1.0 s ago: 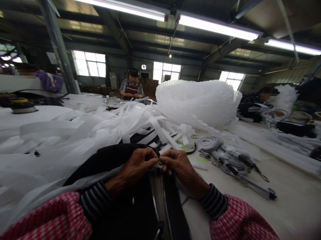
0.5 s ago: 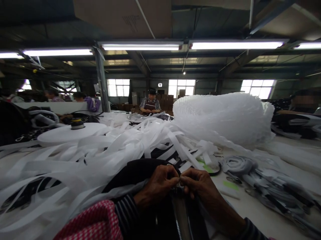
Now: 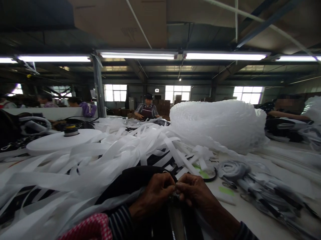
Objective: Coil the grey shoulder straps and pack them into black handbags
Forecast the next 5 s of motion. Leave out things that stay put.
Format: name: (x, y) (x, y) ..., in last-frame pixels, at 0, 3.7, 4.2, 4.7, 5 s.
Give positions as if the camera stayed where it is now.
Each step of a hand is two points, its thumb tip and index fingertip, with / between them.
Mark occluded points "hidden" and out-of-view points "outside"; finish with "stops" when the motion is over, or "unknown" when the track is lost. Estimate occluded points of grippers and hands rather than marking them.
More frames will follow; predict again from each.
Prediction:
black zippered handbag: (153, 207) (151, 117) (131, 124) stops
tangle of white foam strips: (125, 148) (125, 148) (120, 158) (126, 153) (130, 144)
thin black strap: hidden (163, 201) (163, 201) (162, 191) (161, 185)
right hand: (175, 183)/(179, 189) (170, 101)/(171, 104) (157, 208)/(159, 204) (157, 217)/(161, 208) (160, 219)/(161, 210)

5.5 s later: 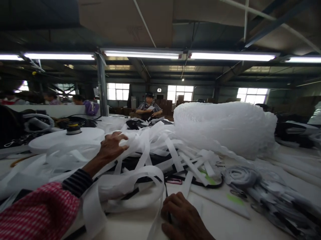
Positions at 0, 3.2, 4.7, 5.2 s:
tangle of white foam strips: (135, 145) (107, 163) (107, 163) (98, 160)
thin black strap: (167, 193) outside (195, 206) (195, 206)
flat white foam piece: (222, 201) (222, 201) (187, 220) hidden
right hand: (167, 229)/(165, 220) (180, 192)/(184, 215) (197, 239)/(187, 229) unknown

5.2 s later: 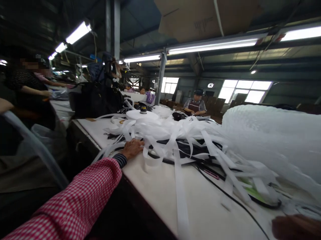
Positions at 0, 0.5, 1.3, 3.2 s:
stack of white foam pads: hidden (160, 151) (159, 155) (238, 214)

